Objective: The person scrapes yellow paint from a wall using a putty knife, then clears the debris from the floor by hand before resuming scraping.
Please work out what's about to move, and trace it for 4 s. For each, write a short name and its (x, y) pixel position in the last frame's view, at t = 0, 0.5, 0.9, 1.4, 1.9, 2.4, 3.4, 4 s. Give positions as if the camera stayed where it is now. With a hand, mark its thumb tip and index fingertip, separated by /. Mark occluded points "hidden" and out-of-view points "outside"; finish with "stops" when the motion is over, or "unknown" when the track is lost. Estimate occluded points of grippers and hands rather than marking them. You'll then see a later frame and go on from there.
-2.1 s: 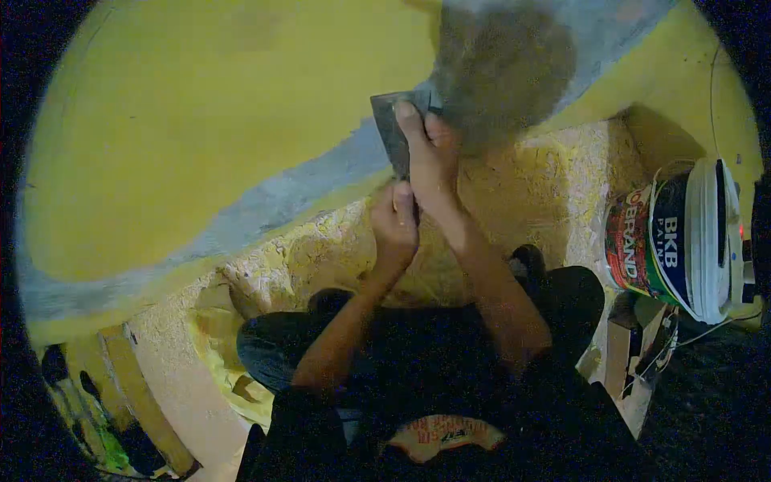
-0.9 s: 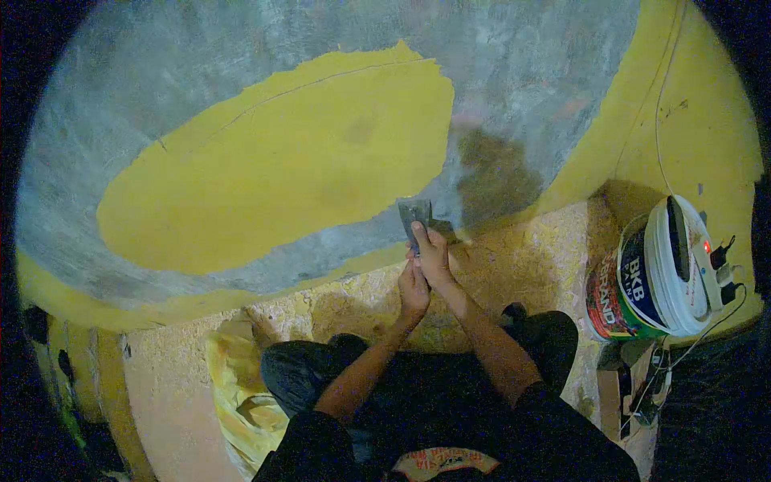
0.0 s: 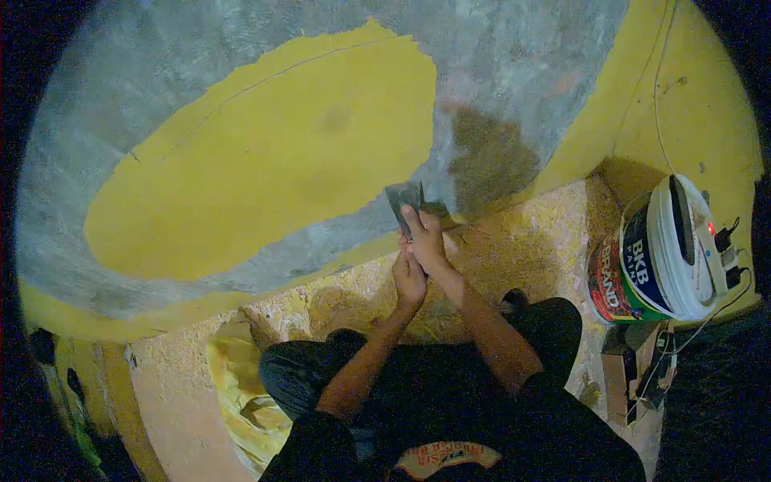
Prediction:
left hand: (406, 246)/(407, 232) (412, 246)/(419, 239) (411, 249)/(416, 239) (413, 250)/(416, 242) (410, 247)/(422, 247) (406, 245)/(416, 245) (417, 248)/(430, 246) (415, 243)/(429, 246)

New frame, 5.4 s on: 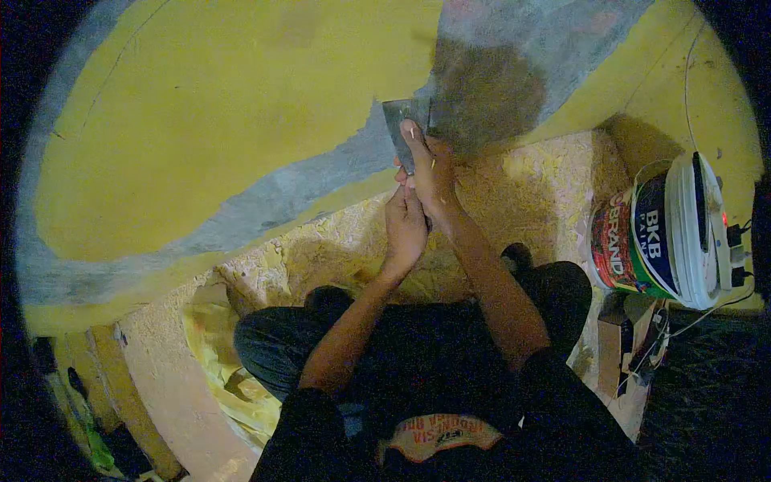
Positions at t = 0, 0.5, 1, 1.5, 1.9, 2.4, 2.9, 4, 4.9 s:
metal putty knife: (407, 142) (420, 147) (415, 143) (414, 146) (428, 186) (409, 171) (402, 146) (407, 140) (424, 149)
left hand: (410, 183)/(427, 187) (428, 188)/(437, 184) (422, 182)/(436, 180) (433, 186)/(447, 198) (449, 220)/(451, 223) (412, 211)/(420, 216) (409, 184)/(421, 188) (414, 185)/(425, 174) (428, 186)/(430, 171)
right hand: (401, 127)/(399, 149) (419, 143)/(418, 151) (414, 123)/(406, 137) (409, 127)/(405, 147) (480, 184)/(486, 181) (437, 160)/(426, 174) (403, 128)/(393, 142) (406, 121)/(400, 143) (424, 131)/(419, 144)

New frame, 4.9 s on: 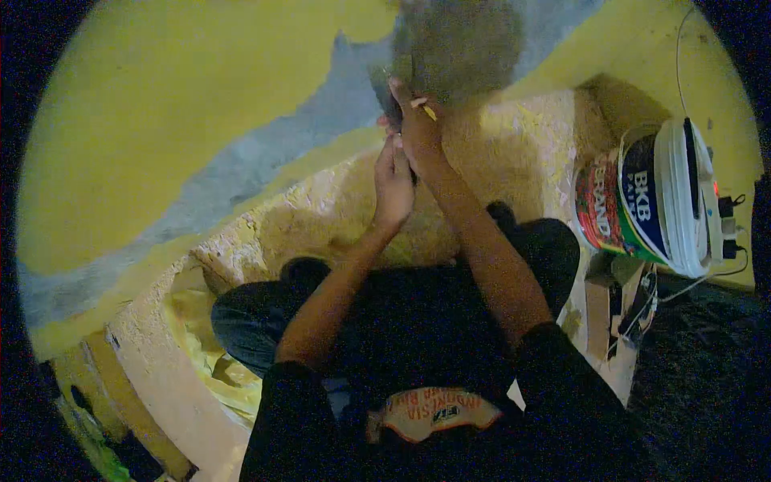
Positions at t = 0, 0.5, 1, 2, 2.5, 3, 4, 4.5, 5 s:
metal putty knife: (393, 104) (384, 116) (385, 90) (380, 91) (379, 83) (391, 84) (376, 109) (371, 86) (370, 105)
left hand: (400, 143)/(401, 128) (396, 158)/(394, 139) (399, 133)/(414, 127) (389, 138)/(398, 126) (387, 126)/(406, 132) (402, 129)/(420, 145) (387, 152)/(405, 148) (377, 136)/(398, 137) (384, 130)/(394, 138)
right hand: (392, 84)/(388, 99) (390, 97)/(381, 115) (388, 64)/(382, 87) (377, 70)/(369, 92) (384, 50)/(374, 78) (394, 57)/(384, 75) (380, 89)/(370, 105) (374, 72)/(366, 80) (372, 87)/(361, 101)

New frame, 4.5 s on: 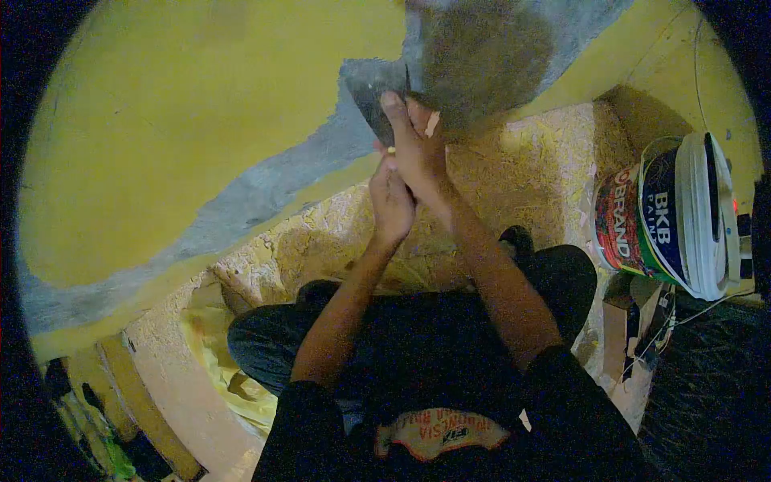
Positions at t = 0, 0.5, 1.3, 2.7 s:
metal putty knife: (383, 113) (384, 131) (393, 120) (399, 110)
right hand: (384, 101)/(378, 107) (383, 115)/(373, 128) (396, 99)/(384, 121) (416, 86)/(399, 104)

